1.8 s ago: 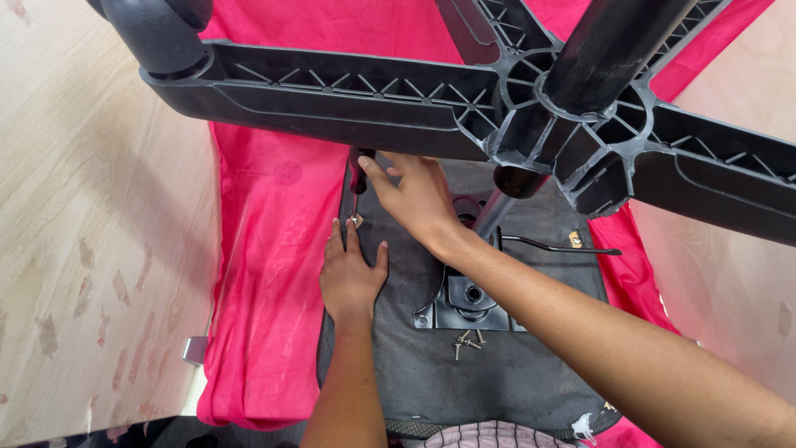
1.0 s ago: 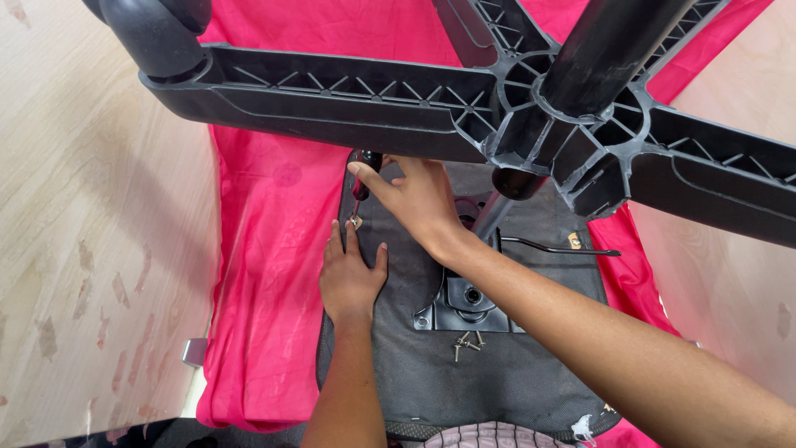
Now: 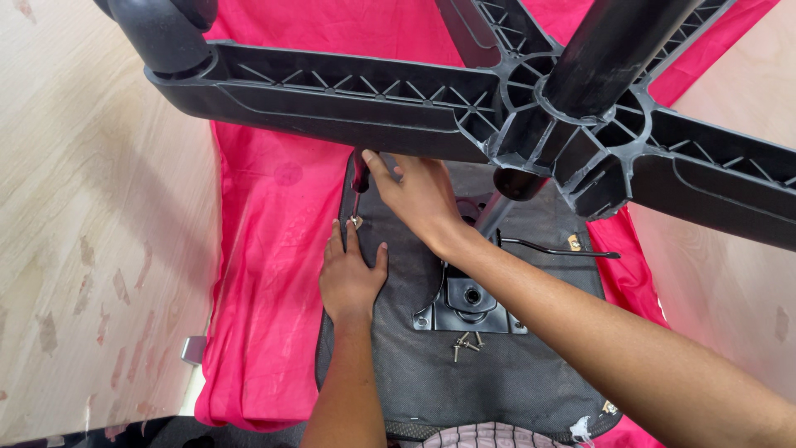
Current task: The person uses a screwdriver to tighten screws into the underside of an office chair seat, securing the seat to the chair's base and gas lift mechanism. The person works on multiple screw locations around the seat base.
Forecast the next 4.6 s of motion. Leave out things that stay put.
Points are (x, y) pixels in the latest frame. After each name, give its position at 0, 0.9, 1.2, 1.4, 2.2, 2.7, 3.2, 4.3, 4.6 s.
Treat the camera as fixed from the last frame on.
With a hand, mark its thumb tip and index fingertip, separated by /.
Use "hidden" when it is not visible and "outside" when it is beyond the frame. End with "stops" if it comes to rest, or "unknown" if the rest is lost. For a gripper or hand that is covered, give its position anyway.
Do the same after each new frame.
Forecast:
right hand: (359, 152)/(368, 140) (364, 164)/(383, 145) (370, 161)/(376, 144) (357, 164)/(376, 164) (354, 169)/(372, 155) (357, 166)/(368, 146) (357, 156)/(363, 137) (358, 160)/(363, 147) (357, 168)/(372, 156)

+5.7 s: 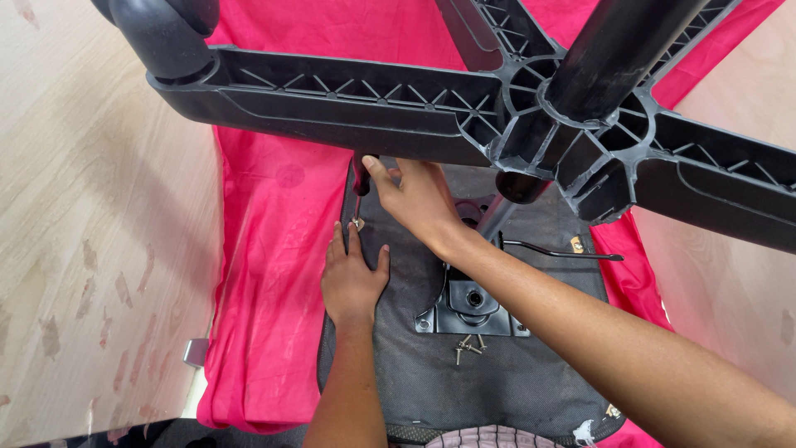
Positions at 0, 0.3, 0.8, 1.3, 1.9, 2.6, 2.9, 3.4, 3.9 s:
right hand: (360, 156)/(367, 135) (357, 165)/(365, 152) (363, 162)/(376, 145) (356, 169)/(374, 155) (357, 162)/(374, 144) (355, 167)/(371, 169) (348, 174)/(369, 151) (349, 175)/(372, 159) (351, 163)/(368, 158)

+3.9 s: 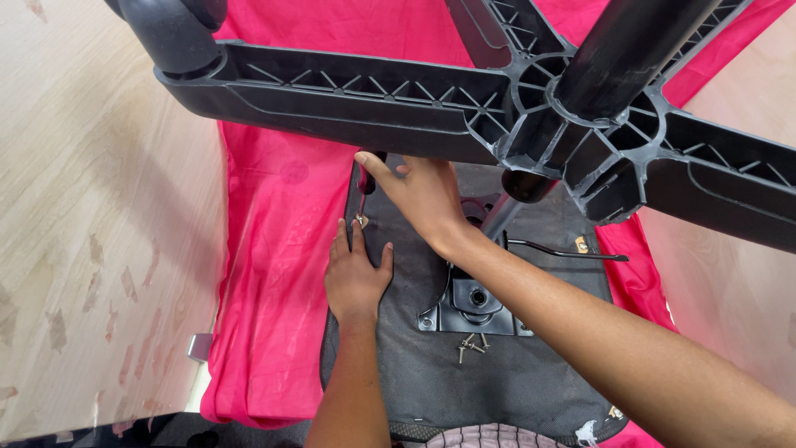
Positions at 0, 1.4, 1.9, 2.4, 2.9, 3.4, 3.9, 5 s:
right hand: (358, 161)/(373, 156) (370, 158)/(383, 147) (363, 166)/(381, 161) (360, 159)/(377, 148) (368, 153)/(386, 143) (369, 159)/(376, 145) (359, 165)/(371, 159) (359, 158)/(372, 144)

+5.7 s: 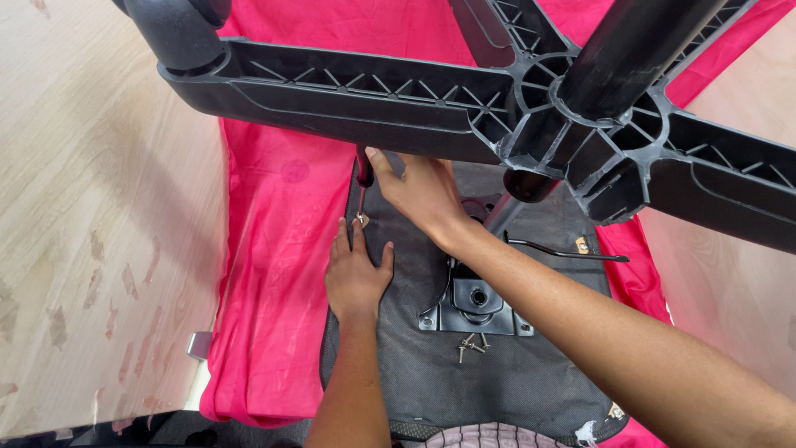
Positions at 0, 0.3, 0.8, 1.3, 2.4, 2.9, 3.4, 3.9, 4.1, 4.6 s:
black and red screwdriver: (364, 178) (366, 180) (365, 178) (366, 180) (363, 183) (363, 182) (361, 179) (381, 177) (402, 189) (416, 215)
left hand: (389, 244)/(353, 221) (388, 244)/(352, 221) (388, 244)/(352, 221) (389, 244)/(352, 220) (389, 244)/(353, 221) (389, 244)/(353, 221) (389, 245)/(353, 222) (385, 239)/(347, 213) (369, 221)/(351, 199) (373, 208)/(351, 213)
right hand: (369, 157)/(376, 146) (364, 153)/(378, 146) (363, 149)/(366, 135) (359, 165)/(374, 162) (353, 161)/(367, 146) (360, 171)/(375, 156) (362, 157)/(370, 144) (396, 157)/(388, 144) (412, 150)/(414, 152) (421, 160)/(427, 157)

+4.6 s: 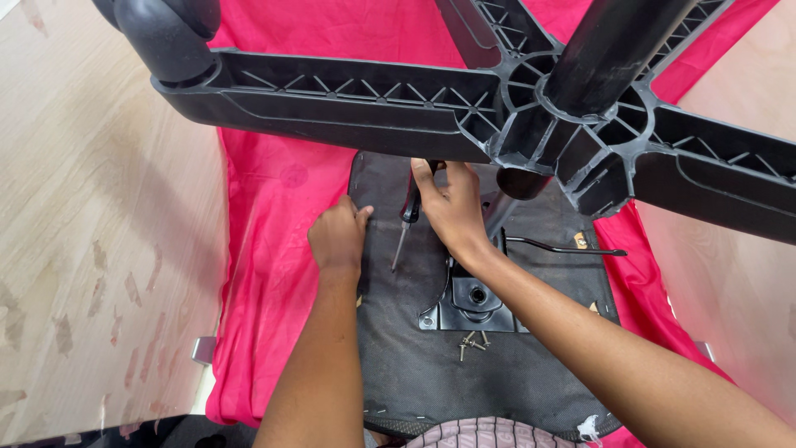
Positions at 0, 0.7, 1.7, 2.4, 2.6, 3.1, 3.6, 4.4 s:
black and red screwdriver: (410, 213) (418, 211) (422, 216) (385, 222) (375, 236) (362, 255) (357, 260) (334, 274)
silver screw: (357, 209) (357, 200) (452, 337) (446, 349) stops
left hand: (370, 208)/(348, 214) (366, 196)/(349, 207) (466, 353)/(464, 336) (348, 285)/(330, 274) (349, 290)/(339, 285) (354, 300)/(343, 298) stops
right hand: (413, 159)/(419, 156) (423, 161)/(428, 165) (430, 155)/(431, 162) (385, 199)/(393, 165) (370, 216)/(376, 182) (357, 243)/(360, 211) (348, 249)/(350, 213) (324, 272)/(299, 242)

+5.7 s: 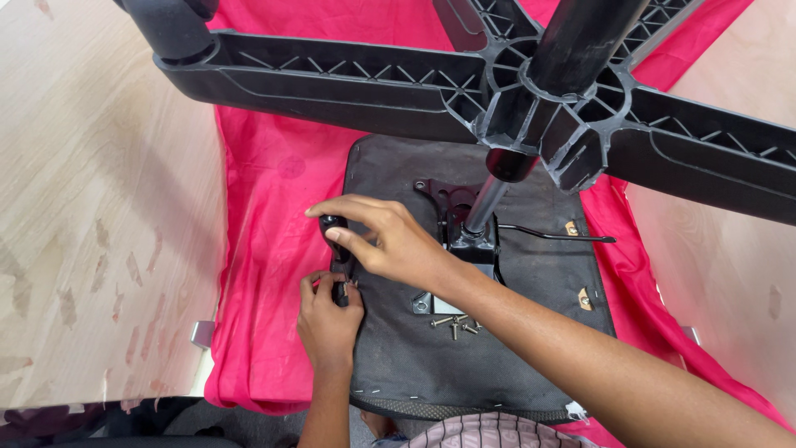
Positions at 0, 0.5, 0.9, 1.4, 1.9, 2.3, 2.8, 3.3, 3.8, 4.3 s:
left hand: (349, 285)/(338, 277) (343, 277)/(340, 268) (347, 279)/(340, 272) (322, 281)/(321, 266) (325, 284)/(325, 267) (324, 286)/(325, 268) (332, 279)/(327, 270) (336, 276)/(331, 269) (332, 282)/(334, 270) (335, 284)/(335, 275)
right hand: (332, 234)/(311, 209) (324, 232)/(312, 213) (323, 249)/(307, 223) (330, 233)/(311, 207) (330, 243)/(312, 216) (333, 239)/(320, 212) (334, 236)/(329, 215) (331, 239)/(315, 209) (332, 237)/(313, 209) (329, 243)/(322, 215)

